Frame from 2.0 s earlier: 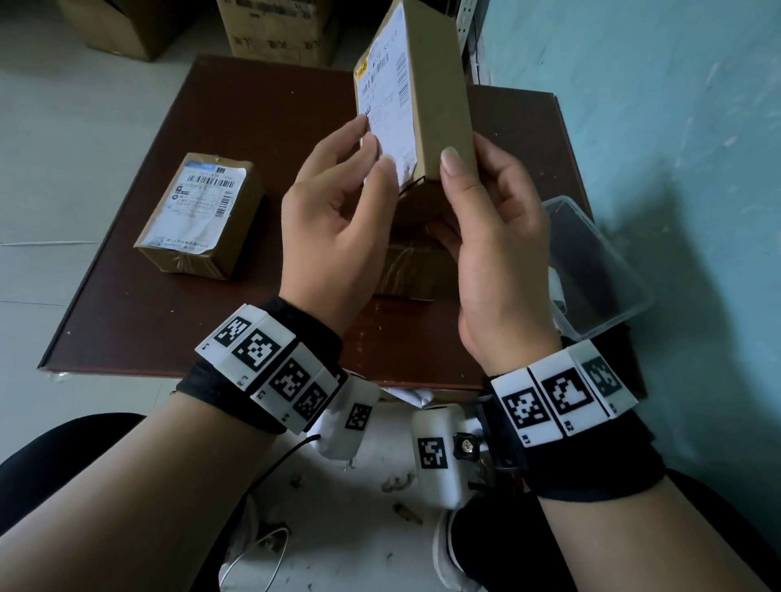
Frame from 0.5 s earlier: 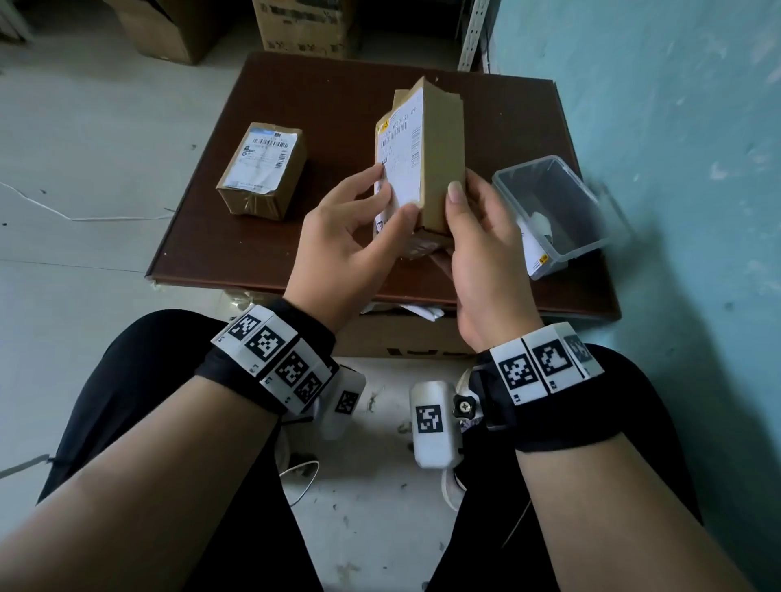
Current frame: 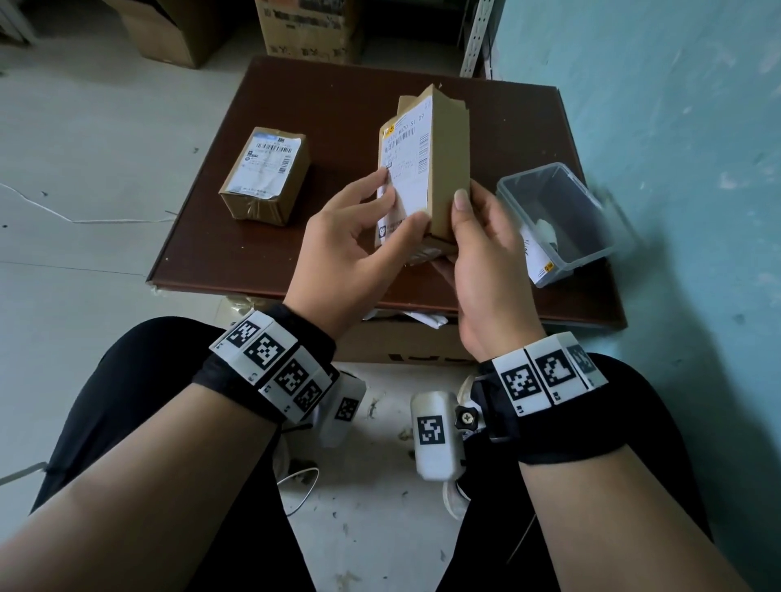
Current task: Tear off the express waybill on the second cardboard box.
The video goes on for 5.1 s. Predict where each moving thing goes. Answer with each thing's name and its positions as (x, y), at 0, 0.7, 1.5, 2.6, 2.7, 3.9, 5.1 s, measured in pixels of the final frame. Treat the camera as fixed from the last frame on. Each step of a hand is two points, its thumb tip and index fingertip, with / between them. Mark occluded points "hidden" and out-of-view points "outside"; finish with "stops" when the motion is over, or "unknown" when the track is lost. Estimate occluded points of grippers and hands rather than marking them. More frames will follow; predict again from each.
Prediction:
cardboard box with yellow-cornered white waybill: (426, 168) (424, 171) (422, 170) (423, 169) (423, 172) (419, 172) (452, 152)
left hand: (409, 209)/(405, 197) (390, 199)/(402, 213) (406, 209)/(398, 195) (393, 207)/(394, 190) (388, 205)/(398, 200) (385, 201)/(396, 214) (416, 230)/(414, 201)
right hand: (462, 199)/(454, 180) (458, 194)/(446, 181) (453, 197)/(446, 180) (454, 198)/(446, 183) (455, 199)/(446, 184) (448, 204)/(440, 189) (426, 189)/(444, 185)

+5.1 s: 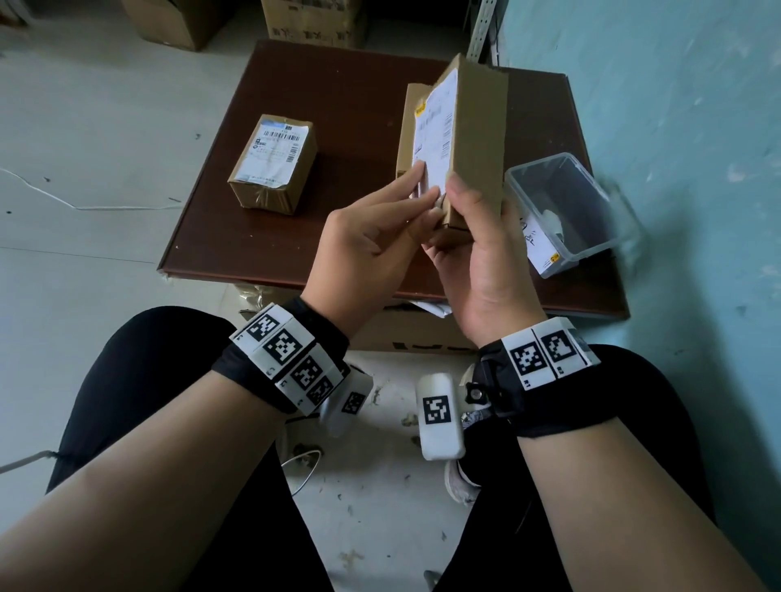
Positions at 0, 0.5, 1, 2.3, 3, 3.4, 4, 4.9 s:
cardboard box with yellow-cornered white waybill: (464, 144) (483, 138) (460, 151) (447, 160) stops
left hand: (427, 221)/(425, 193) (419, 209)/(424, 210) (419, 207)/(417, 211) (408, 204)/(409, 202) (410, 202)/(411, 192) (406, 205)/(409, 188) stops
right hand: (439, 182)/(454, 176) (441, 180)/(469, 171) (447, 178)/(444, 173) (452, 178)/(438, 178) (452, 180)/(439, 180) (450, 179)/(436, 182) stops

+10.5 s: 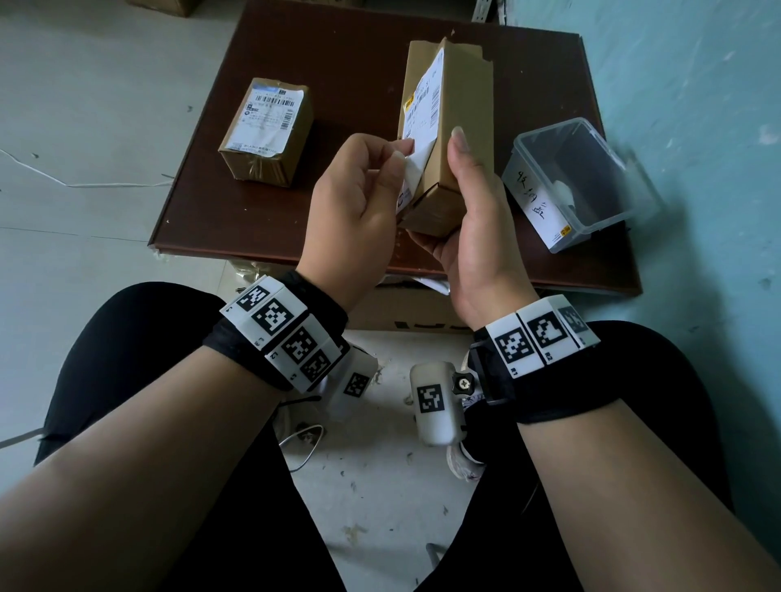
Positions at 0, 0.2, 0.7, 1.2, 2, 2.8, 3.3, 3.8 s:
cardboard box with yellow-cornered white waybill: (448, 132) (448, 133) (444, 125) (466, 147) (466, 149) (465, 150) (443, 159) (448, 196)
left hand: (390, 156)/(392, 165) (388, 159)/(393, 166) (396, 144)/(399, 148) (422, 179)/(415, 180) (418, 179)/(408, 189) (413, 174)/(404, 187) (378, 146)/(393, 177) (443, 173)/(413, 174)
right hand: (451, 138)/(440, 155) (450, 137)/(440, 153) (432, 160)/(430, 154) (486, 131)/(451, 149) (481, 131)/(446, 151) (480, 125)/(445, 148) (453, 157)/(454, 150) (476, 114)/(446, 131)

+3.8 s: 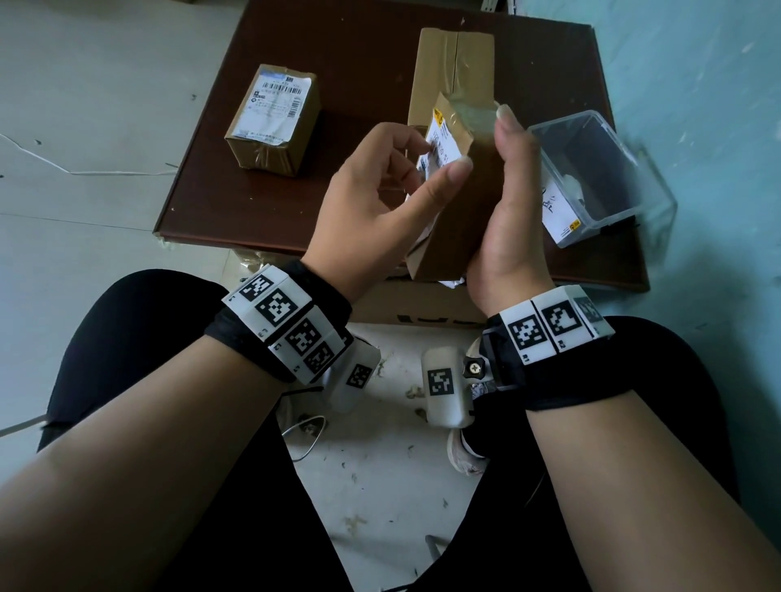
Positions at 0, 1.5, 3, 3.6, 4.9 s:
cardboard box with yellow-cornered white waybill: (460, 186) (459, 202) stops
left hand: (457, 161)/(425, 163) (428, 171)/(433, 174) (429, 170)/(432, 172) (427, 169)/(428, 185) (422, 170)/(422, 184)
right hand: (494, 100)/(459, 120) (480, 129)/(475, 146) (513, 106)/(471, 132) (518, 113)/(466, 135) (510, 115)/(463, 148)

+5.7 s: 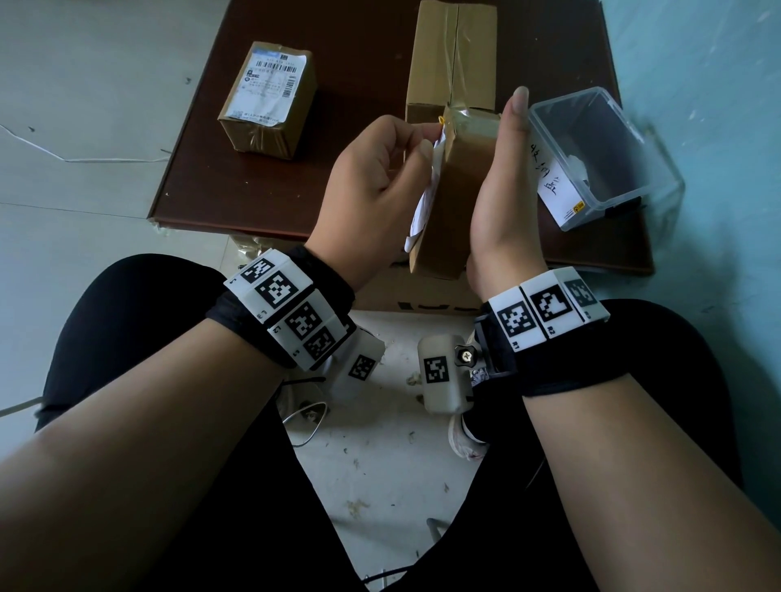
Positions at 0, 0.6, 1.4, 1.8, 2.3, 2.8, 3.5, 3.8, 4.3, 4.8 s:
cardboard box with yellow-cornered white waybill: (456, 189) (456, 190) (458, 190) (457, 181) (474, 187) (473, 202) (471, 213) (473, 208) (469, 212) (465, 213)
left hand: (413, 147)/(413, 163) (411, 145)/(410, 164) (413, 147)/(415, 164) (406, 151)/(416, 166) (455, 167)/(443, 156) (453, 187)/(451, 173) (443, 192)/(444, 202) (439, 189)/(440, 200) (450, 180)/(449, 175) (442, 181)/(444, 188)
right hand: (514, 91)/(473, 119) (517, 95)/(469, 130) (524, 98)/(450, 152) (487, 134)/(429, 152) (511, 142)/(457, 157) (507, 159)/(462, 172) (494, 171)/(451, 182) (495, 167)/(454, 174) (490, 167)/(453, 178) (484, 165)/(445, 179)

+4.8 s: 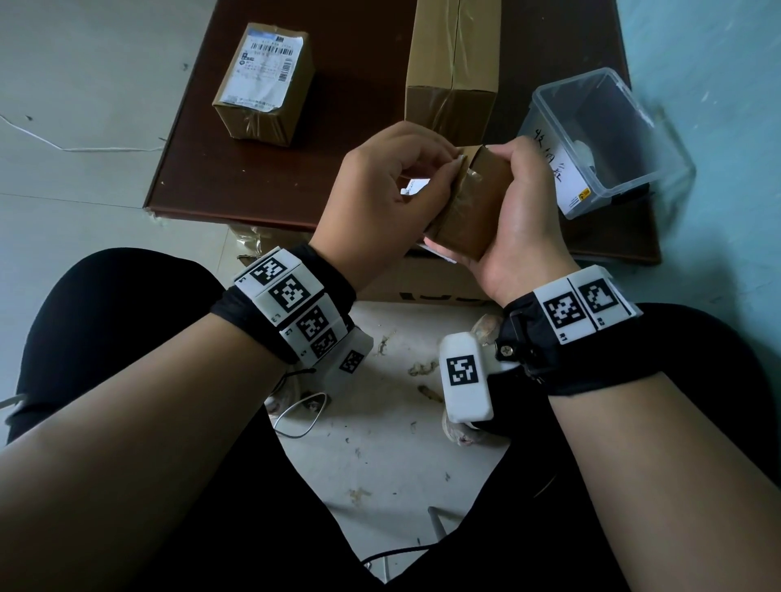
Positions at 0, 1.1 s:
right hand: (486, 150)/(445, 164) (479, 182)/(463, 158)

